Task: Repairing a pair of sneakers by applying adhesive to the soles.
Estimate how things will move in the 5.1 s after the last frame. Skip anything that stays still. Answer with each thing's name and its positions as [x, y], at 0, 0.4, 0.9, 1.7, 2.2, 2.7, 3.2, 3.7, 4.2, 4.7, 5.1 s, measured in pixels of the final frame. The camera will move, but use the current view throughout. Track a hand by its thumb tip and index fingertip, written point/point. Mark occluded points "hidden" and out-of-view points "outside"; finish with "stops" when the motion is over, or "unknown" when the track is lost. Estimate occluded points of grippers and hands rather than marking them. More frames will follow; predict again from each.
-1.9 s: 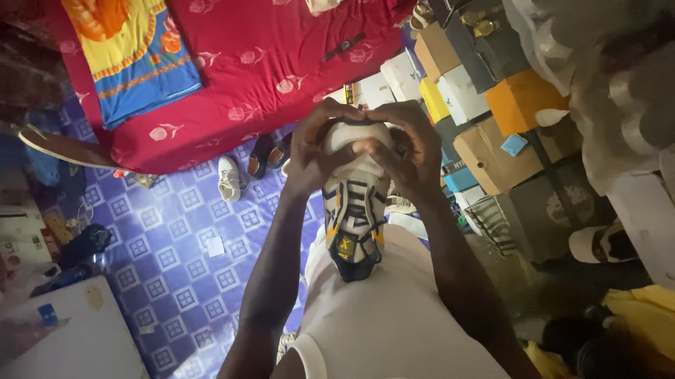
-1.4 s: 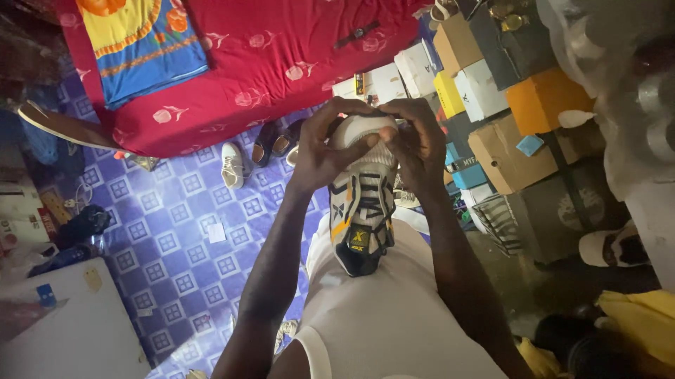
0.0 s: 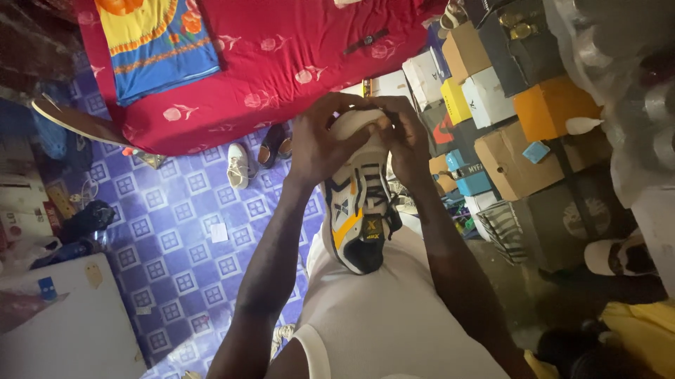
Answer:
white sneaker with yellow and black trim: [359, 193] [356, 193] [352, 198] [358, 199] [385, 201] [401, 202] [414, 206] [417, 210] [402, 214] [393, 215] [392, 211]
left hand: [370, 133]/[361, 105] [367, 129]/[357, 103] [360, 129]/[346, 109] [371, 144]/[363, 118] [403, 161]/[404, 133] [416, 162]/[425, 130] [428, 166]/[445, 135] [433, 172]/[453, 138] [416, 173]/[436, 141] [407, 176]/[427, 144] [406, 170]/[422, 143]
right hand: [378, 124]/[374, 103] [377, 119]/[367, 103] [366, 119]/[351, 109] [377, 132]/[376, 113] [409, 154]/[418, 132] [425, 161]/[452, 121] [432, 165]/[457, 126] [438, 170]/[458, 133] [424, 171]/[442, 135] [417, 174]/[434, 137] [456, 177]/[453, 142]

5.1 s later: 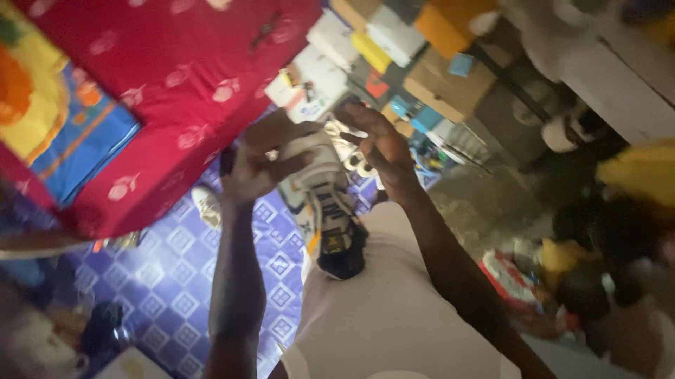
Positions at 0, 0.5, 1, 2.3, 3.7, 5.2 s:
white sneaker with yellow and black trim: [322, 205] [355, 179] [437, 155] [340, 191] [213, 243] [192, 122]
white sneaker with yellow and black trim: [570, 132] [570, 132] [570, 132] [501, 136] [280, 156] [233, 86]
left hand: [317, 160]/[318, 128] [342, 139]/[348, 108] [431, 112]/[443, 79] [321, 152]/[319, 124] [177, 218]/[167, 192] [174, 86]/[169, 72]
right hand: [365, 145]/[353, 109] [489, 166]/[471, 154] [554, 153]/[569, 150] [461, 188]/[480, 178] [329, 194]/[322, 190] [272, 129]/[263, 117]

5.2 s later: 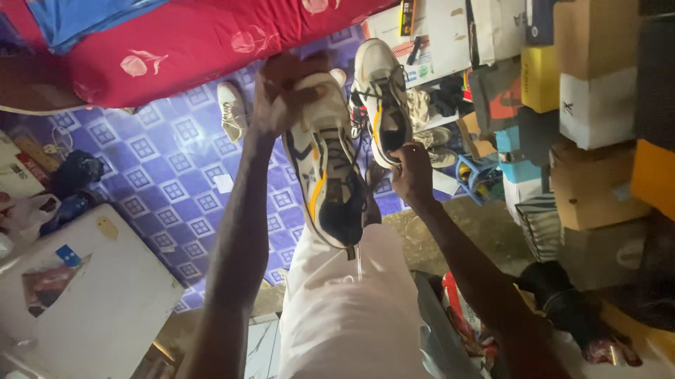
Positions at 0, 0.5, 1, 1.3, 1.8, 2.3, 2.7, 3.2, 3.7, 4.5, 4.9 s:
white sneaker with yellow and black trim: [325, 163] [330, 151] [346, 113] [346, 122] [367, 169] [418, 317] outside outside outside outside outside
white sneaker with yellow and black trim: [383, 102] [380, 83] [385, 59] [385, 63] [393, 88] stops
left hand: [319, 94]/[320, 66] [318, 100]/[320, 84] [335, 66]/[337, 49] [332, 79]/[335, 65] [355, 112]/[355, 99] [418, 267]/[427, 251] outside outside outside outside outside
right hand: [393, 167]/[393, 153] [379, 134]/[387, 125] [391, 102]/[386, 94] [379, 101]/[388, 92] [388, 143]/[390, 136] [473, 252]/[470, 233] outside outside outside outside outside

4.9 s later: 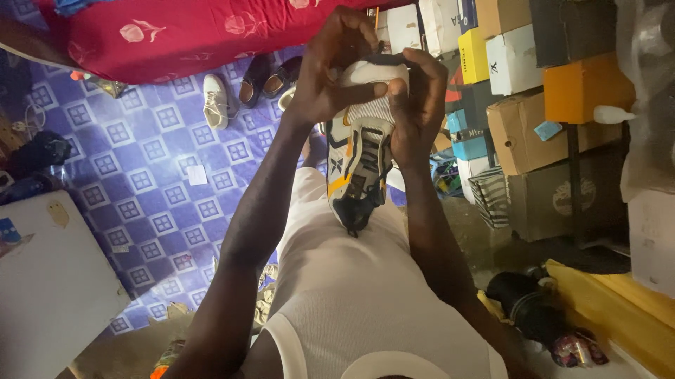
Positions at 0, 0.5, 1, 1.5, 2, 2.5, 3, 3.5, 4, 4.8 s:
white sneaker with yellow and black trim: [362, 145] [365, 157] [376, 167] [389, 179] [399, 190] [403, 199] [411, 204] stops
left hand: [388, 90]/[371, 40] [387, 99]/[377, 65] [401, 103]/[394, 73] [417, 115]/[410, 86] [427, 130]/[418, 97] [429, 140]/[413, 113] [433, 143]/[422, 116] [429, 143]/[417, 120] [425, 143]/[410, 119] [422, 141]/[407, 119]
right hand: [394, 83]/[409, 54] [395, 90]/[400, 66] [413, 101]/[417, 75] [429, 111]/[434, 77] [437, 117]/[433, 95] [434, 131]/[439, 104] [447, 135]/[438, 110] [444, 138]/[433, 113] [440, 147]/[435, 111] [438, 154]/[434, 120]

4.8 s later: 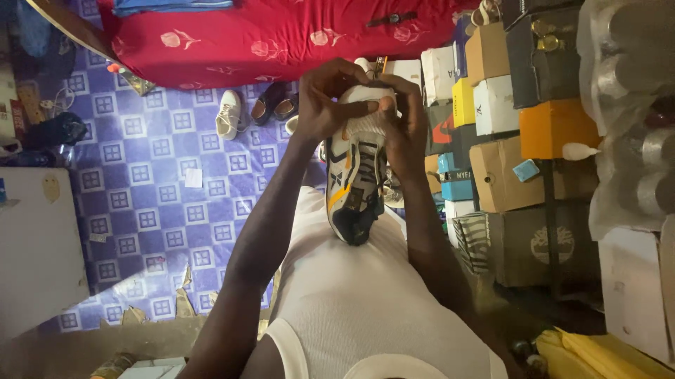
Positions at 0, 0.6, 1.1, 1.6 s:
left hand: [376, 103]/[363, 79] [362, 104]/[351, 81] [362, 106]/[349, 66] [363, 102]/[353, 74]
right hand: [382, 102]/[385, 79] [366, 106]/[373, 86] [366, 101]/[372, 82] [366, 98]/[372, 76]

